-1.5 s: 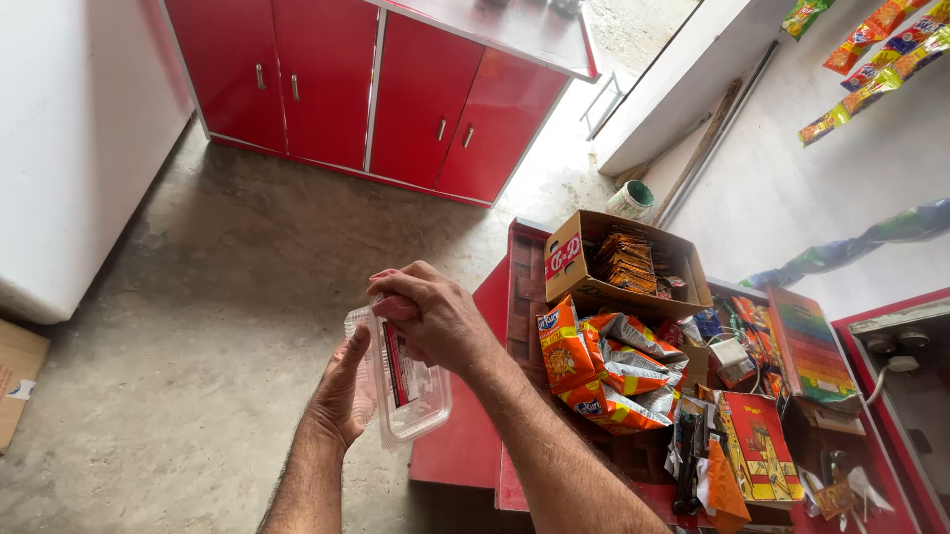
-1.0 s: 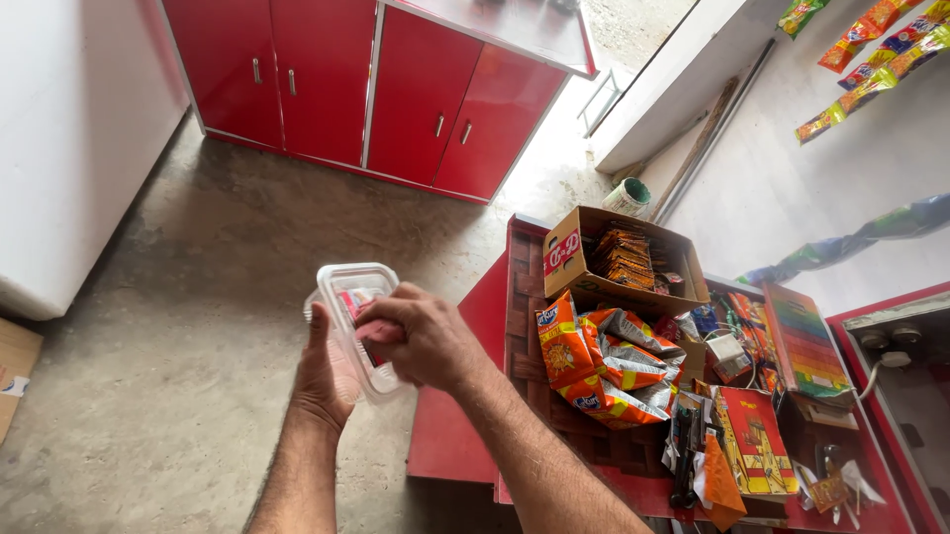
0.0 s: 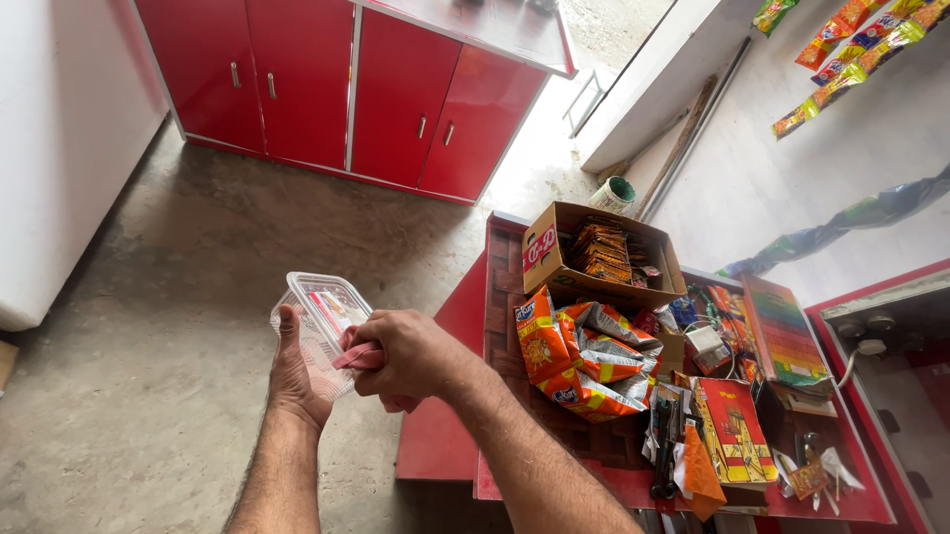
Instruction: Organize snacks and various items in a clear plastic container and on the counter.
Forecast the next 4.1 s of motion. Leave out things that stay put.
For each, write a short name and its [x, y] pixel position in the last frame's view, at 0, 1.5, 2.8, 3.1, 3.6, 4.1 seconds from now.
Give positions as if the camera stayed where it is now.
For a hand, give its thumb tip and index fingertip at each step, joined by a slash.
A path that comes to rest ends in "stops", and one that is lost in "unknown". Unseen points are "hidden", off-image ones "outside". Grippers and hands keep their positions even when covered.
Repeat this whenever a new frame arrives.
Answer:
clear plastic hinged container: [324, 326] [373, 290] [396, 312] [397, 314] [405, 315] [409, 328]
pink cleaning cloth: [365, 359] [411, 304] [428, 310] [422, 309] [429, 305] [434, 320]
left hand: [279, 312]/[317, 298] [408, 292]/[381, 301] [429, 317]/[409, 299] [421, 311]/[403, 309] [427, 304]/[413, 309] [423, 302]/[416, 298]
right hand: [364, 388]/[347, 355] [393, 296]/[414, 293] [416, 299]/[425, 298] [410, 296]/[414, 293] [412, 294]/[422, 287] [404, 297]/[411, 295]

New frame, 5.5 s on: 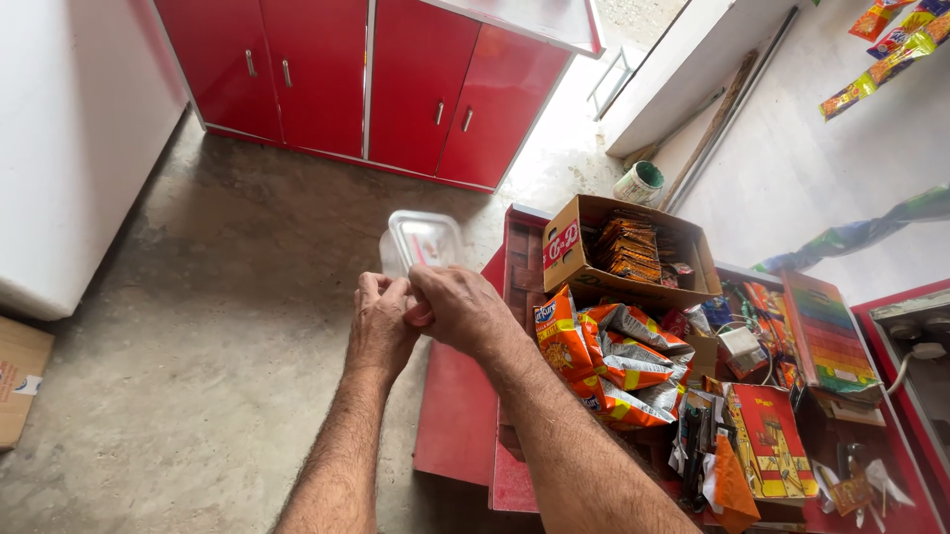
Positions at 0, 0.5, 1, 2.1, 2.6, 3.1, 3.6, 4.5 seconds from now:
clear plastic hinged container: [420, 260] [380, 262] [387, 327] [442, 342] [446, 336] [448, 370] [404, 368] [464, 352]
pink cleaning cloth: [420, 314] [401, 322] [407, 329] hidden [491, 281] [491, 272] [463, 296] [385, 313]
left hand: [429, 308]/[415, 291] [369, 285]/[358, 271] [377, 298]/[344, 279] [377, 341]/[376, 312] [399, 382]/[392, 324] [412, 375]/[411, 363] [385, 352]/[393, 332] [413, 328]/[408, 304]
right hand: [410, 315]/[425, 295] [404, 321]/[404, 305] [405, 328]/[425, 321] [462, 285]/[460, 264] [474, 271]/[513, 239] [466, 289]/[485, 274] [449, 309]/[449, 292] [414, 334]/[402, 303]

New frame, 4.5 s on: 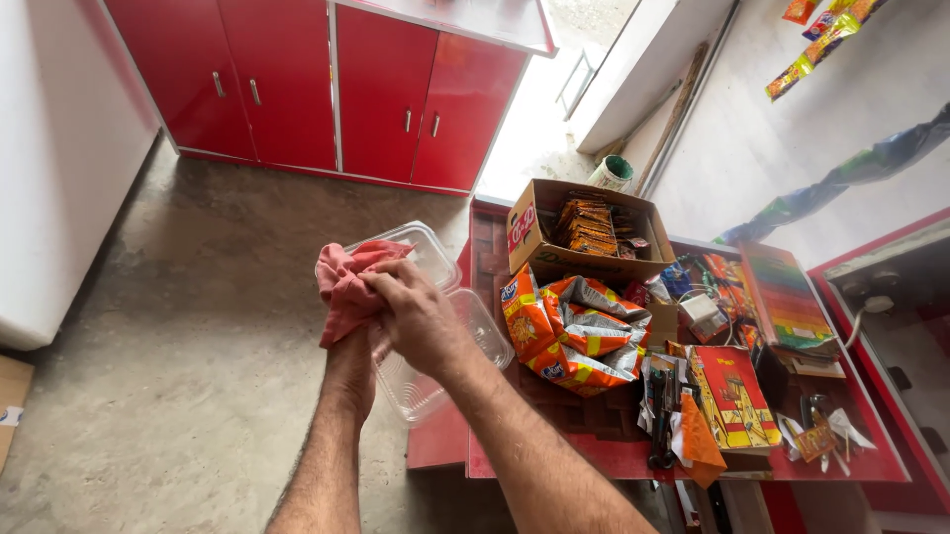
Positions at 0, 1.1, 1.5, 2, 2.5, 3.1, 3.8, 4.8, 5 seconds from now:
clear plastic hinged container: [430, 319] [392, 318] [359, 315] [350, 300] [321, 292] [310, 305] [214, 275] [201, 273] [197, 265]
pink cleaning cloth: [353, 285] [288, 276] [250, 293] [216, 286] [189, 305] [155, 274] [248, 293] [249, 282] [255, 266]
left hand: [378, 295]/[378, 281] [261, 302]/[311, 264] [226, 305]/[262, 265] [189, 300]/[255, 259] [134, 324]/[216, 253] [84, 355]/[169, 265] [75, 316]/[188, 263] [214, 292]/[259, 274] [221, 291]/[251, 269]
right hand: [381, 304]/[368, 275] [295, 329]/[294, 279] [267, 349]/[260, 296] [252, 338]/[226, 294] [237, 345]/[207, 296] [192, 315]/[172, 257] [255, 302]/[258, 291] [250, 314]/[250, 303] [244, 269]/[252, 253]

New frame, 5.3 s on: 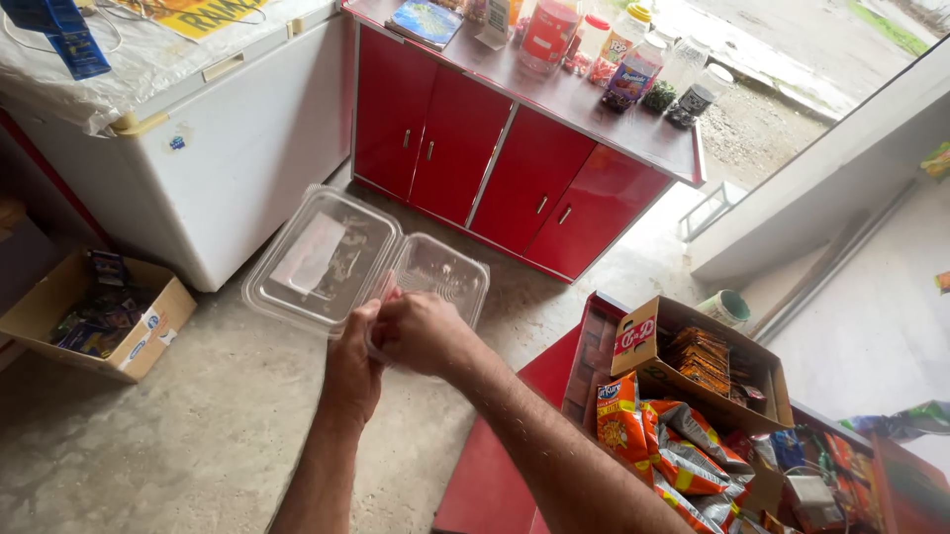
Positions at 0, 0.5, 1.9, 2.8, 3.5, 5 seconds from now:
clear plastic hinged container: [368, 279] [374, 273] [425, 269] [425, 285] [451, 267] [434, 274]
pink cleaning cloth: [390, 304] [390, 321] [378, 275] [372, 308] [387, 336] [362, 334]
left hand: [369, 304]/[390, 285] [369, 300]/[392, 276] [350, 281]/[393, 260] [330, 280]/[386, 258] [371, 272]/[361, 255] [327, 282]/[328, 260]
right hand: [384, 327]/[392, 326] [395, 313]/[391, 299] [379, 266]/[369, 257] [378, 299]/[387, 283] [381, 300]/[379, 283] [363, 340]/[361, 340]

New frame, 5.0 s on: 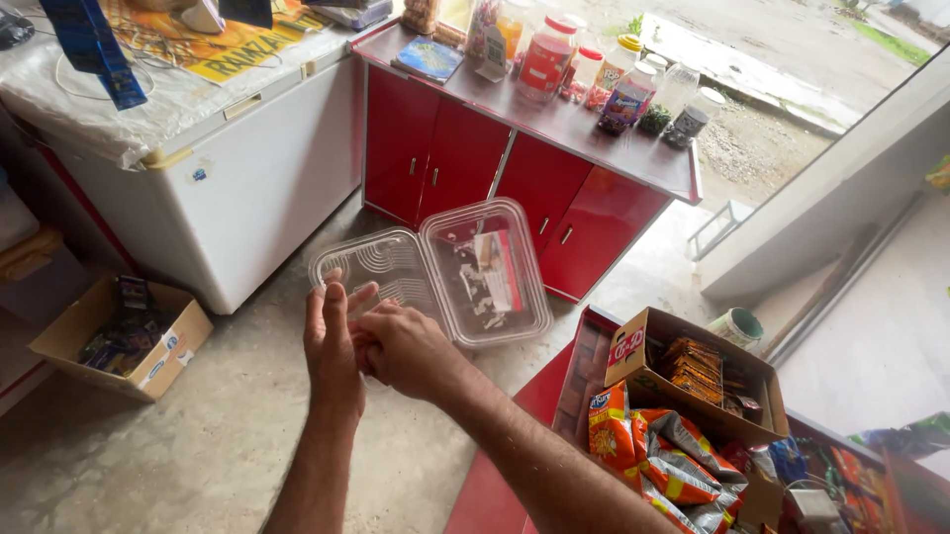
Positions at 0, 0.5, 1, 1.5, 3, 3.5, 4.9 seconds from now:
clear plastic hinged container: [430, 282] [416, 264] [441, 301] [435, 276] [414, 228] [412, 251] [393, 262]
pink cleaning cloth: [364, 338] [358, 316] [385, 363] [386, 340] [374, 289] [384, 317] [356, 321]
left hand: [331, 287]/[334, 270] [326, 282]/[323, 267] [359, 274]/[336, 252] [352, 264]/[331, 236] [338, 251]/[321, 227] [333, 264]/[312, 238] [324, 278]/[302, 257]
right hand: [364, 344]/[362, 344] [368, 337]/[367, 339] [367, 334]/[367, 347] [381, 305]/[397, 298] [375, 295]/[369, 290] [379, 304]/[376, 324] [345, 345]/[360, 329]

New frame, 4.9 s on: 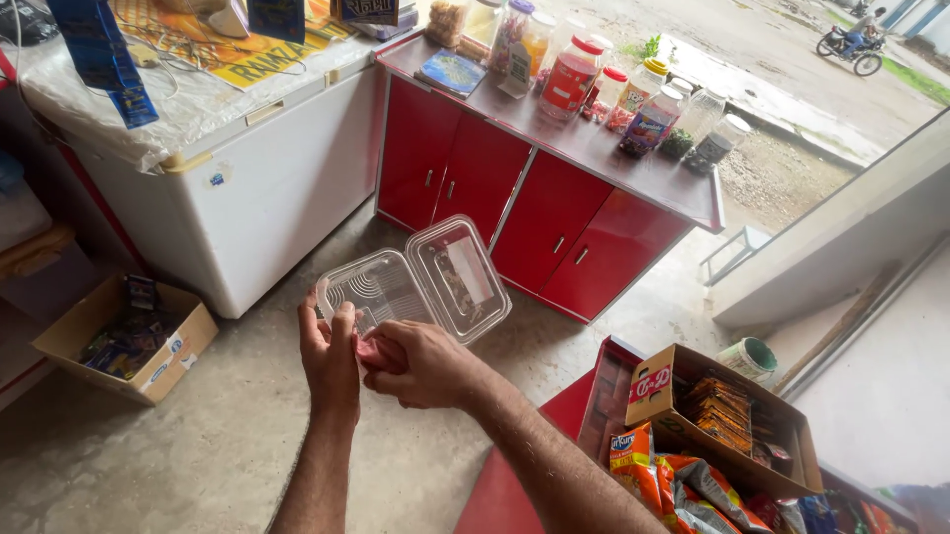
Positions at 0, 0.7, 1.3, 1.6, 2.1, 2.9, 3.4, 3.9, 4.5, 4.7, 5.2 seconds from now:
clear plastic hinged container: [416, 289] [412, 296] [440, 313] [440, 314] [465, 311] [467, 317] [444, 315] [430, 317] [425, 374] [407, 368] [394, 320]
pink cleaning cloth: [377, 352] [389, 351] [419, 338] [425, 329] [422, 358] [426, 360] [408, 379] [427, 350] [458, 300] [421, 299] [437, 277]
left hand: [345, 305]/[323, 280] [375, 314]/[335, 308] [371, 326]/[351, 306] [374, 327]/[363, 308] [398, 330]/[393, 326] [394, 343]/[408, 324] [370, 340]/[386, 324] [390, 334]/[396, 316] [426, 315]/[427, 336] [389, 299]/[399, 325] [388, 293]/[411, 293]
right hand: [365, 378]/[380, 360] [400, 370]/[406, 363] [405, 333]/[419, 315] [421, 306]/[432, 304] [406, 329]/[405, 318] [415, 330]/[421, 325] [399, 374]/[399, 352] [417, 355]/[424, 364] [446, 311]/[450, 293] [405, 328]/[391, 308] [401, 305]/[398, 299]

